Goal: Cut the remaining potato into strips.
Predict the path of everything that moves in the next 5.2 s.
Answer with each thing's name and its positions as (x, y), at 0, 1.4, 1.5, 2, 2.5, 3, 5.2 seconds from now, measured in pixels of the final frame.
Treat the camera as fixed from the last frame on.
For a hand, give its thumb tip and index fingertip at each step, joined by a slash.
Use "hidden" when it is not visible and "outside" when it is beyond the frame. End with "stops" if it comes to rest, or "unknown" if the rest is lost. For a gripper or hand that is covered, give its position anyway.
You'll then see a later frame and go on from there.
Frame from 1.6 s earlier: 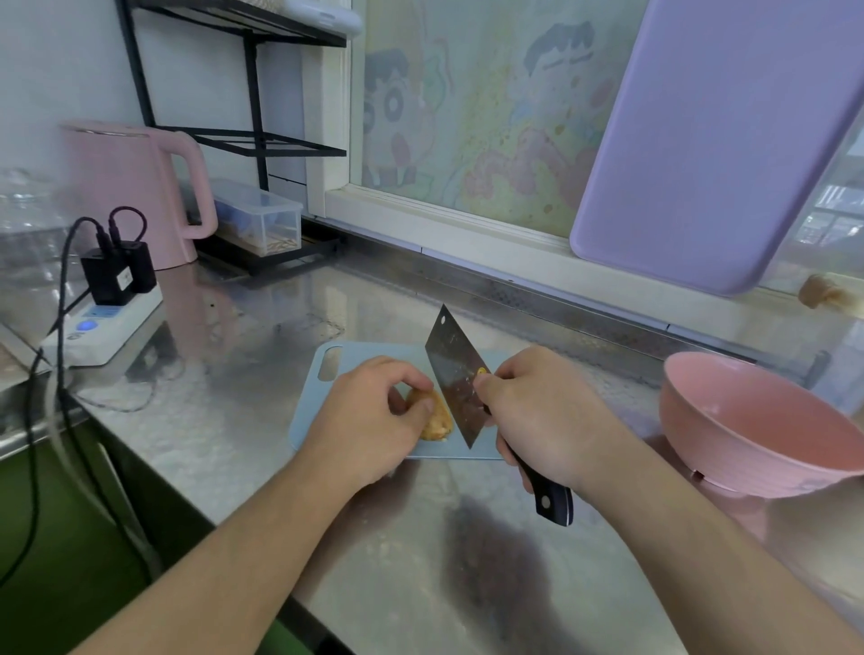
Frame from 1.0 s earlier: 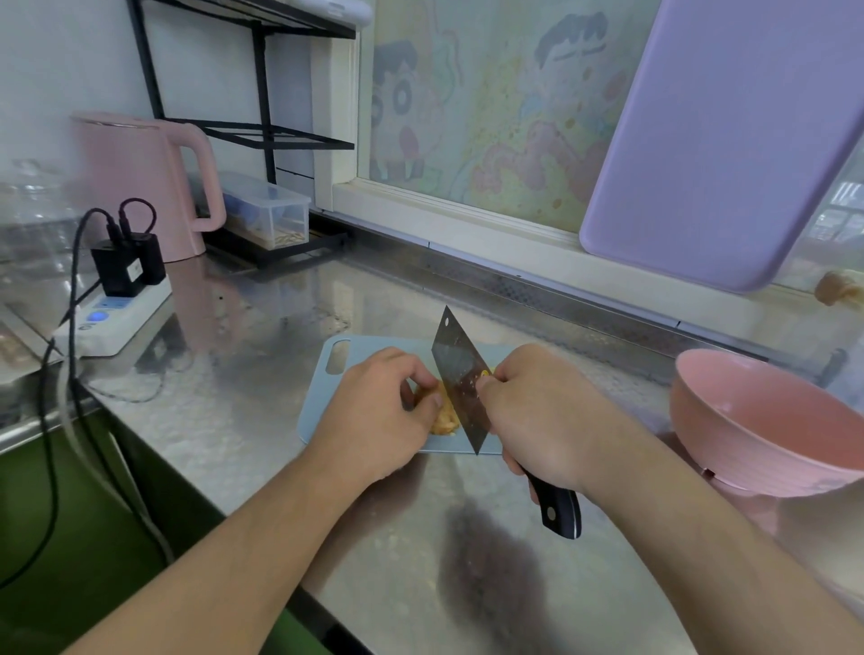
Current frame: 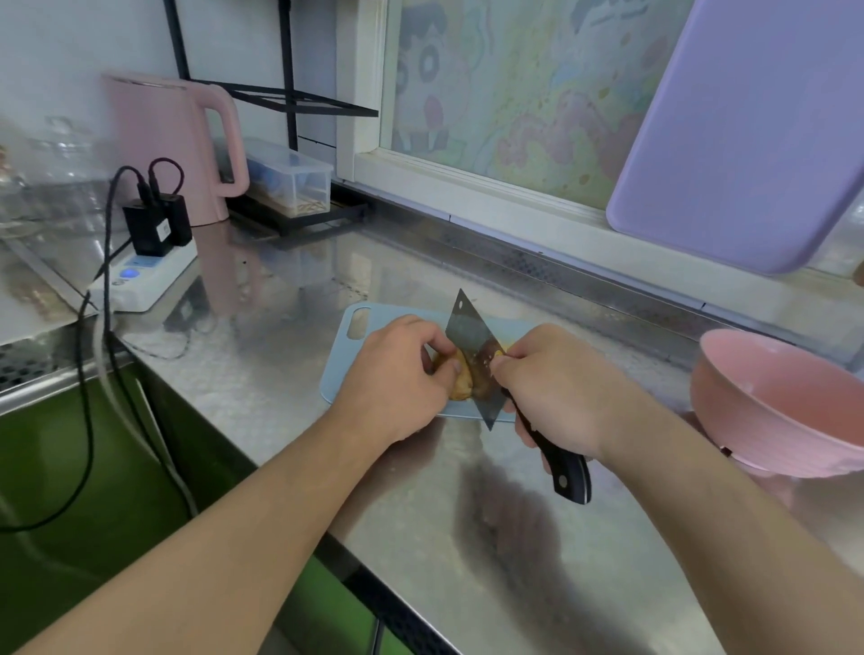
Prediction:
black-handled cleaver: (479, 366) (486, 362) (486, 369) (485, 369) (495, 350) (513, 327) (470, 340)
left hand: (455, 357)/(453, 359) (481, 285)/(504, 292) (531, 285)/(510, 326) (581, 291)/(533, 353) (579, 245)/(541, 298) (495, 402)/(479, 342) (448, 364)/(454, 370)
right hand: (503, 355)/(505, 389) (506, 347)/(506, 381) (510, 354)/(509, 380) (506, 348)/(504, 371) (523, 330)/(526, 360) (539, 329)/(543, 364) (493, 341)/(494, 369)

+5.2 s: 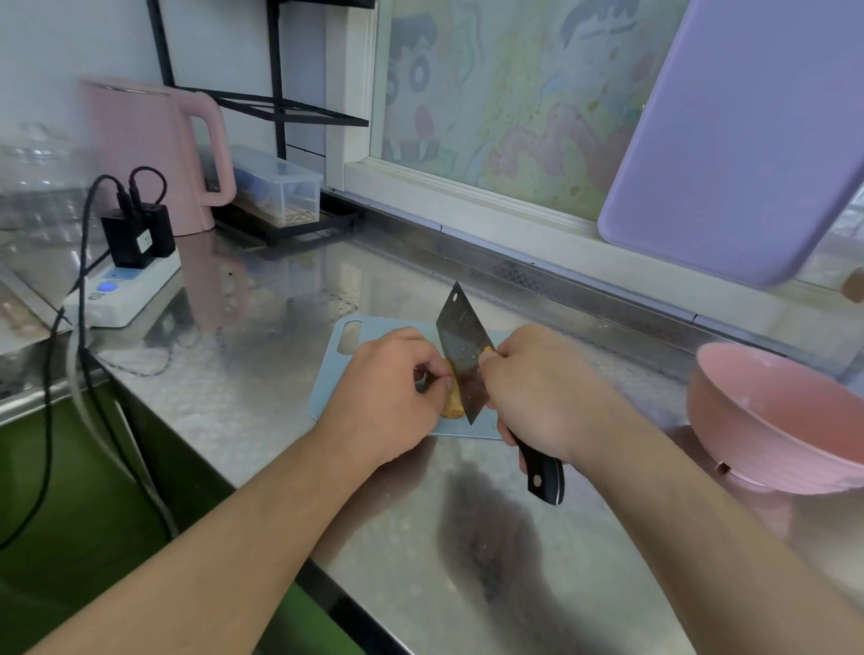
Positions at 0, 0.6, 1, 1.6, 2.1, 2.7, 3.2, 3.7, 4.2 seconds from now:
black-handled cleaver: (467, 358) (468, 378) (462, 369) (481, 343) (471, 350) (467, 355) (467, 357) (462, 352) (460, 376)
right hand: (491, 359)/(491, 387) (487, 375)/(496, 408) (484, 372)/(486, 400) (511, 347)/(515, 391) (501, 353)/(512, 397) (493, 357)/(492, 385) (494, 362)/(494, 390) (488, 363)/(490, 387) (481, 385)/(484, 411)

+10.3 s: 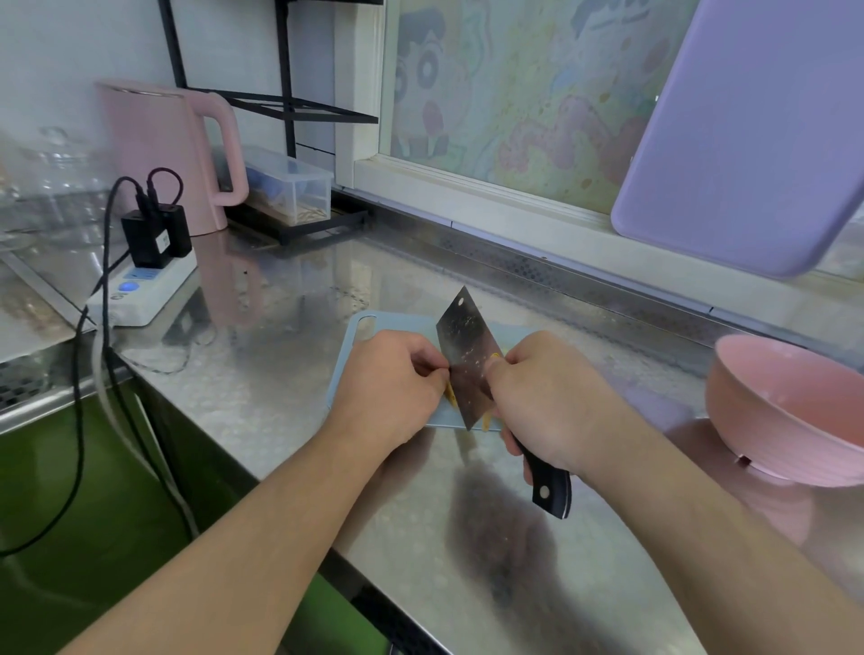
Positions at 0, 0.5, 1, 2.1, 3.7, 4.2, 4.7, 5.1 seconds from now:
yellow potato (piece, strips): (450, 392) (449, 386) (442, 386) (459, 389) (450, 381) (477, 391) stops
left hand: (438, 368)/(453, 370) (438, 367)/(449, 370) (433, 371)/(434, 387) (434, 371)/(445, 368) (420, 363)/(442, 362) (430, 355)/(451, 351) (443, 368)/(478, 349) (438, 365)/(477, 345)

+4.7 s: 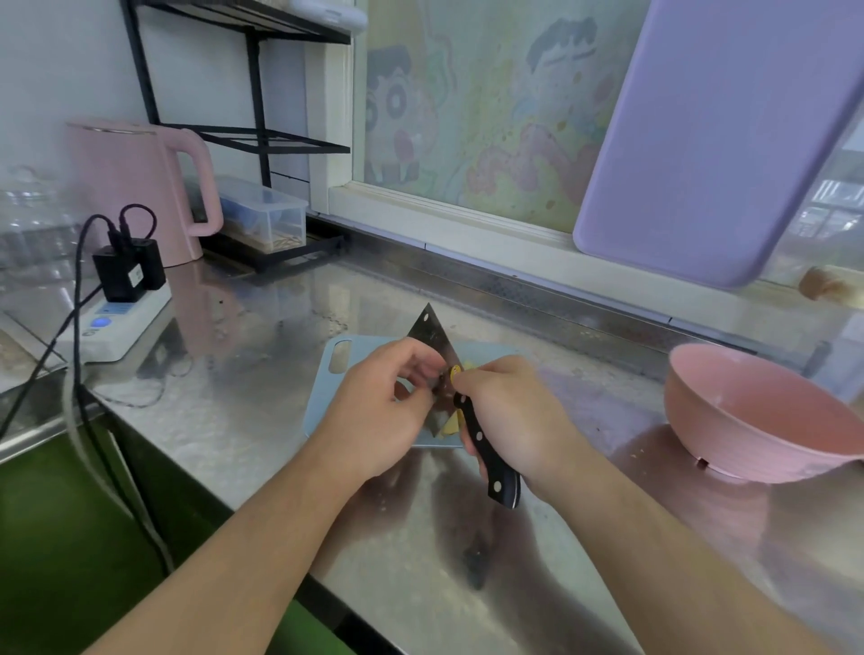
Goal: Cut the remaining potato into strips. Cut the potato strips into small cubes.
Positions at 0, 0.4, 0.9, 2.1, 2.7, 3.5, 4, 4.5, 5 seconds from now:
black-handled cleaver: (440, 374) (443, 377) (461, 360) (539, 339) (502, 367) (484, 382) stops
yellow potato (piece, strips): (451, 423) (451, 423) (451, 423) (463, 425) (443, 400) (436, 398) stops
left hand: (415, 389)/(447, 370) (410, 387)/(445, 366) (394, 384)/(422, 360) (482, 422)/(483, 422) (444, 413)/(436, 365) (439, 408)/(441, 388) (434, 408)/(441, 365) (433, 415)/(443, 363) (436, 405)/(448, 380)
right hand: (462, 388)/(462, 421) (461, 383)/(466, 416) (476, 377)/(491, 396) (551, 360)/(564, 379) (525, 394)/(539, 418) (513, 410)/(533, 428) (516, 410)/(525, 424) (518, 410)/(542, 427) (520, 412)/(531, 426)

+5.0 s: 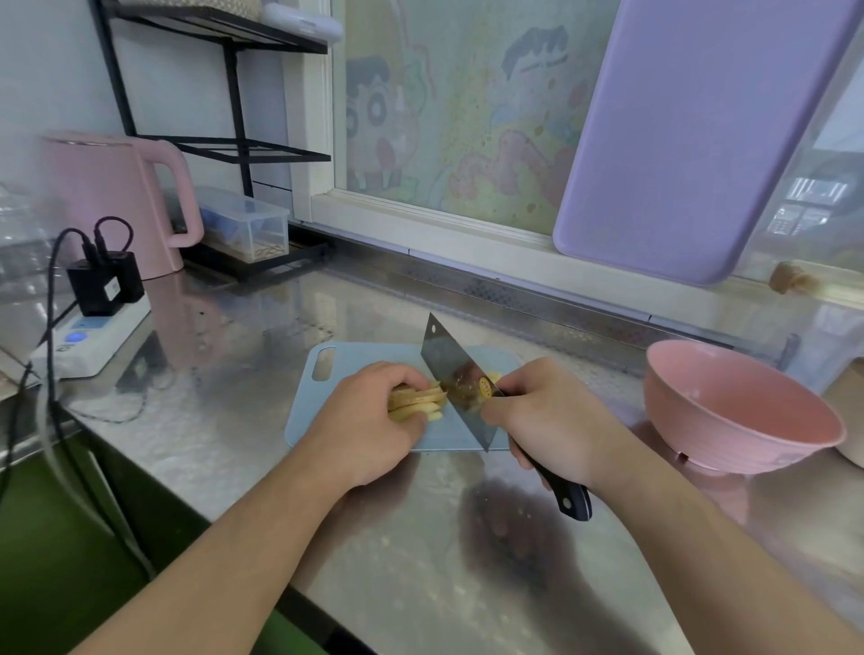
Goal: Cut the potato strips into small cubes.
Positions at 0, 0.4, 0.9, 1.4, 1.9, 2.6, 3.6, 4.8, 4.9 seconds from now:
left hand: (419, 409)/(430, 384) (420, 407)/(429, 377) (349, 393)/(386, 364) (401, 391)/(414, 364) (419, 399)/(429, 385) (428, 404)/(419, 375) (429, 407)/(435, 389) (431, 399)/(430, 392) (432, 399)/(431, 393)
right hand: (500, 413)/(511, 427) (501, 416)/(522, 433) (502, 416)/(516, 426) (499, 418)/(515, 432) (499, 417)/(512, 428) (497, 415)/(510, 432) (501, 405)/(521, 424) (494, 390)/(522, 430) (495, 390)/(523, 428)

